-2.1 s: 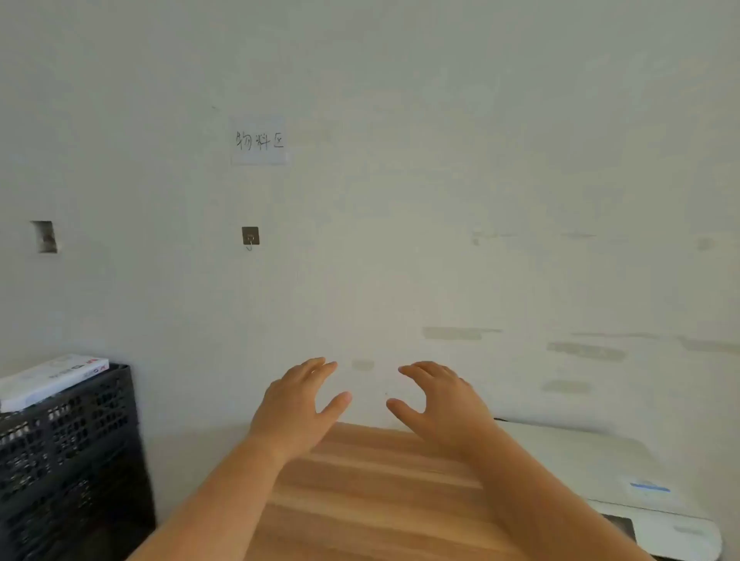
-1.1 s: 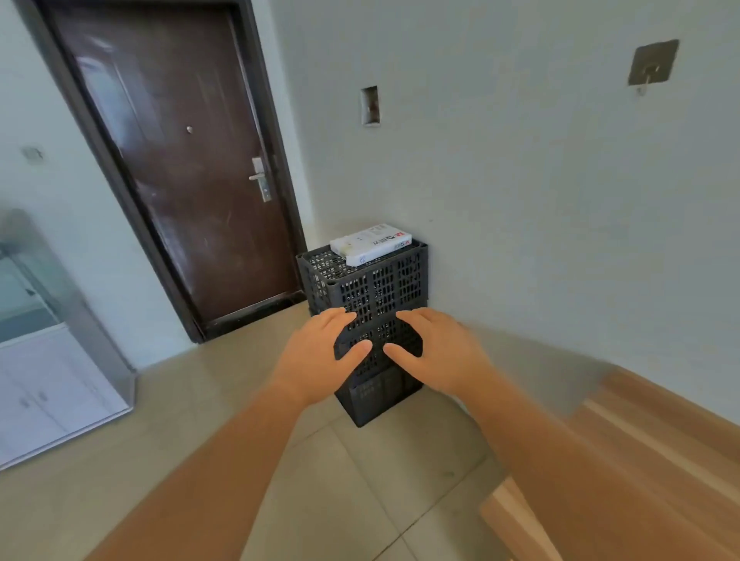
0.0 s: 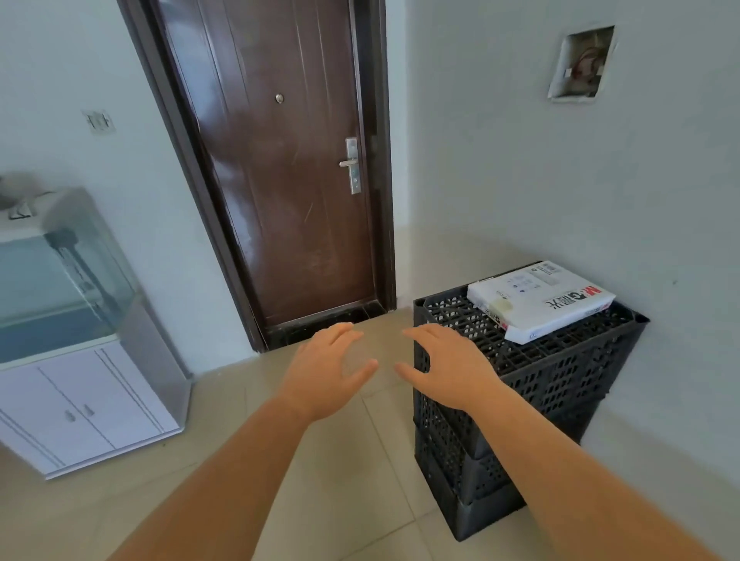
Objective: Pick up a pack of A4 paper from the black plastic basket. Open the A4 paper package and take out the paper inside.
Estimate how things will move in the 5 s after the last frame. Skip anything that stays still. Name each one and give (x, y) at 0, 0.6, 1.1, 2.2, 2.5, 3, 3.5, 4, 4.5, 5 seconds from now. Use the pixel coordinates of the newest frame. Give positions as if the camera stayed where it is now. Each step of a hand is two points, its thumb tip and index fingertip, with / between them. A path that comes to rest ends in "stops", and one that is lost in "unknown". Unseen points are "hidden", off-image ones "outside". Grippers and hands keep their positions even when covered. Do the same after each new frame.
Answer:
white M&G A4 paper package: (540, 300) (540, 300) (540, 300) (536, 296) (535, 295) (531, 298) (532, 301) (528, 294) (526, 283) (534, 291)
thin stack of white A4 sheets: hidden hidden hidden hidden hidden hidden hidden hidden (480, 290) (490, 314)
left hand: (376, 360)/(363, 330) (424, 266)/(421, 252) (472, 273)/(486, 262) (494, 284)/(507, 276) (493, 284)/(505, 278) (493, 314)/(513, 296) (490, 317)/(512, 300) (486, 300)/(494, 302) (477, 283)/(482, 279) (488, 297)/(495, 302)
right hand: (397, 362)/(404, 326) (438, 270)/(448, 257) (481, 276)/(506, 270) (513, 305)/(518, 310) (509, 300)/(512, 306) (474, 323)/(472, 328) (507, 337)/(527, 322) (503, 322)/(528, 312) (507, 294)/(512, 296) (508, 293)/(514, 297)

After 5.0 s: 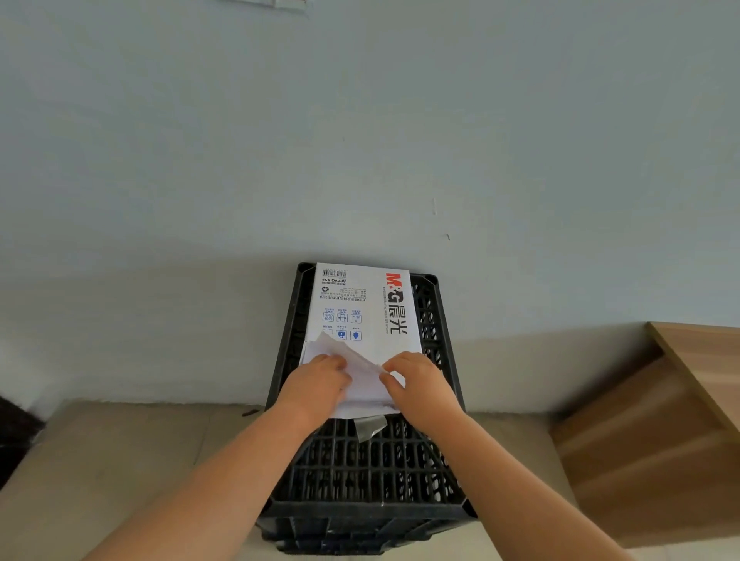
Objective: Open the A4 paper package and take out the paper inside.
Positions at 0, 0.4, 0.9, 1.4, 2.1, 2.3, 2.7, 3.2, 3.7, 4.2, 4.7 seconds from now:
thin stack of white A4 sheets: (363, 403) (360, 403) (360, 402) (357, 407) (365, 416) (368, 420) (368, 418) (372, 428) (361, 442) (357, 474) outside
left hand: (341, 383)/(344, 377) (329, 383)/(336, 379) (304, 435)/(328, 406) (310, 449)/(329, 425) (318, 439)/(326, 440) (329, 437)/(334, 434) (315, 447)/(331, 424) (312, 459)/(329, 446) (293, 430)/(293, 416) (293, 492)/(305, 453) outside/(295, 553)
right hand: (384, 370)/(383, 364) (383, 369)/(381, 364) (377, 380)/(374, 375) (378, 401)/(373, 390) (420, 418)/(416, 421) (416, 425)/(414, 424) (415, 428)/(413, 423) (420, 423)/(420, 426) (417, 465)/(430, 427) (416, 499)/(412, 468) outside/(431, 537)

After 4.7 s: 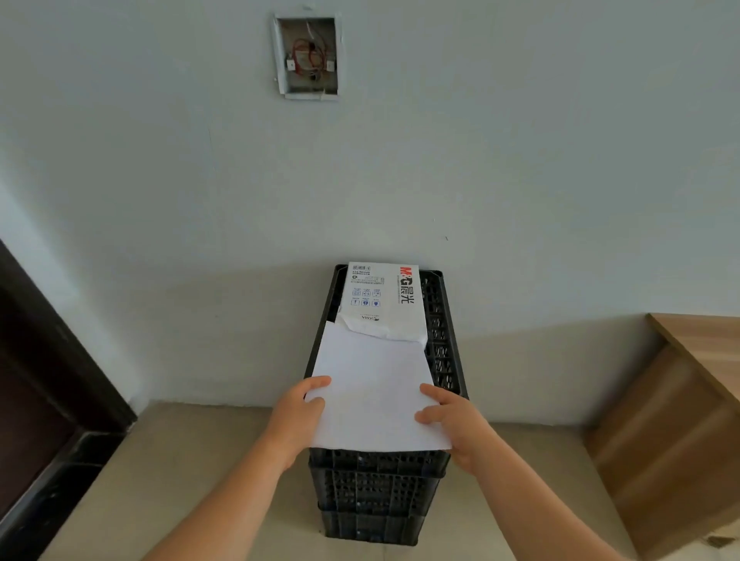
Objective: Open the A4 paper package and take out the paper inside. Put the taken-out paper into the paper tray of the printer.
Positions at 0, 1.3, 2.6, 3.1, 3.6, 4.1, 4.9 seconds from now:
thin stack of white A4 sheets: (375, 387) (628, 283) outside outside outside outside outside
left hand: (314, 401)/(332, 376) (576, 307)/(578, 278) outside outside outside outside outside
right hand: (416, 420)/(417, 392) (681, 340)/(705, 312) outside outside outside outside outside

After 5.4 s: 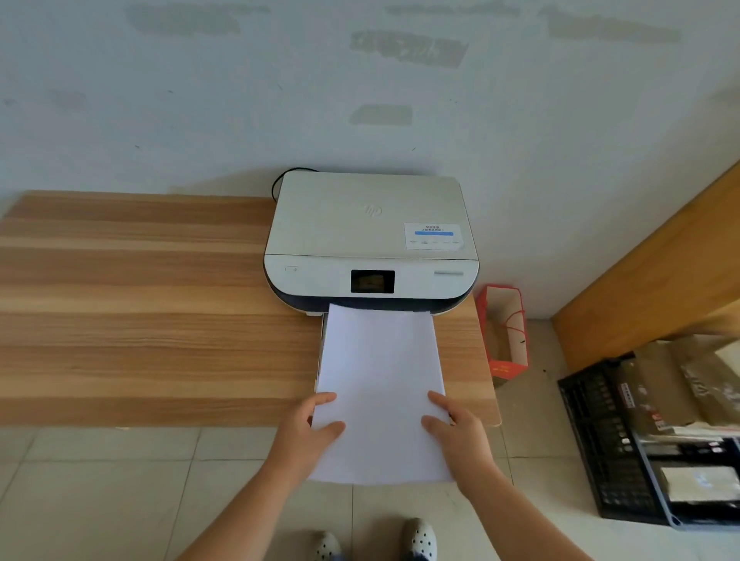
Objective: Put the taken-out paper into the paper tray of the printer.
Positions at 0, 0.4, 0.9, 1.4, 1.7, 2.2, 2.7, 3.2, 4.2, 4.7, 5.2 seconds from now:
thin stack of white A4 sheets: (380, 391) (381, 424) (377, 389) (376, 375) (377, 363) stops
left hand: (345, 425)/(339, 398) (344, 464)/(337, 437) (345, 421)/(338, 398) (326, 397)/(329, 381) (329, 372)/(330, 359) (329, 355)/(327, 342) (344, 401)/(366, 363) (349, 393)/(367, 356) (346, 400)/(362, 362) stops
right hand: (425, 420)/(428, 395) (429, 455)/(428, 430) (421, 420)/(422, 398) (428, 395)/(419, 377) (426, 371)/(417, 353) (424, 350)/(421, 338) (400, 401)/(389, 362) (402, 394)/(393, 360) (401, 408)/(391, 363) (399, 408)/(390, 353) (400, 409)/(393, 353)

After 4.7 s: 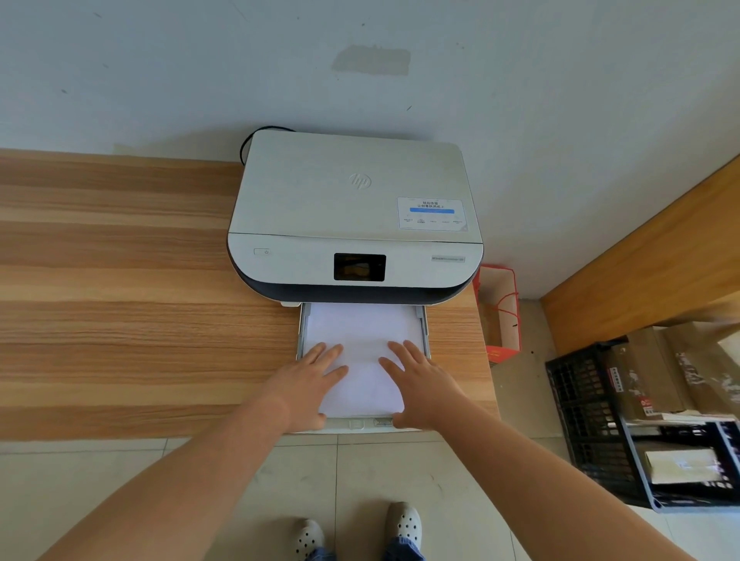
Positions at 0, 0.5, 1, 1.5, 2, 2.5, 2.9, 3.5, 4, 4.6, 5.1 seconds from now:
left hand: (327, 408)/(352, 358) (326, 408)/(350, 360) (317, 361)/(307, 331) (301, 335)/(294, 354) (301, 341)/(296, 354) (304, 338)/(302, 349) (303, 339)/(300, 350) (302, 340)/(302, 349) (333, 372)/(317, 365) (335, 427)/(340, 380) (337, 407)/(338, 358)
right hand: (390, 415)/(380, 352) (391, 415)/(383, 351) (417, 332)/(421, 327) (425, 331)/(434, 347) (431, 338)/(432, 352) (429, 343)/(426, 347) (430, 342)/(426, 347) (437, 353)/(430, 346) (404, 371)/(418, 372) (380, 432)/(378, 379) (379, 409)/(381, 357)

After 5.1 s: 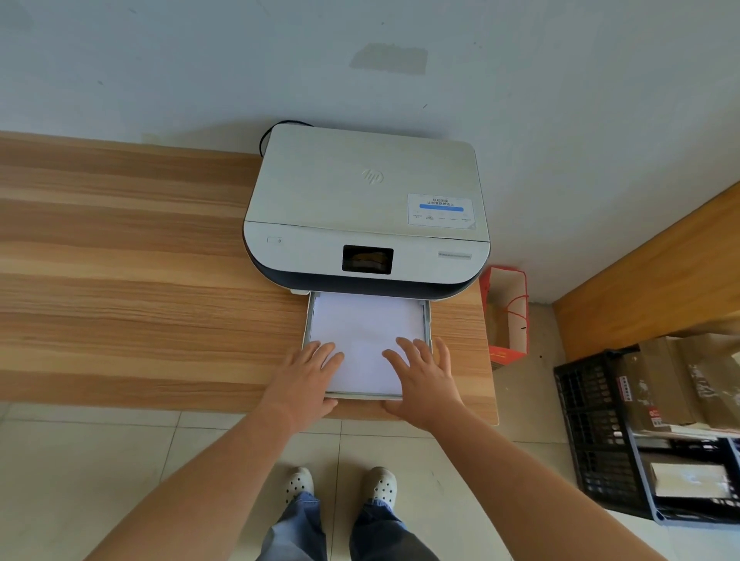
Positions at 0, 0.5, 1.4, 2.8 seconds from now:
thin stack of white A4 sheets: (367, 339) (367, 326) (368, 304) hidden
light grey printer paper tray: (367, 345) (367, 332) (368, 308) hidden
left hand: (339, 392)/(342, 346) (342, 366)/(339, 316) (336, 316)/(341, 260) (319, 309)/(337, 259)
right hand: (379, 396)/(384, 347) (385, 374)/(389, 313) (388, 321)/(397, 256) (396, 304)/(402, 254)

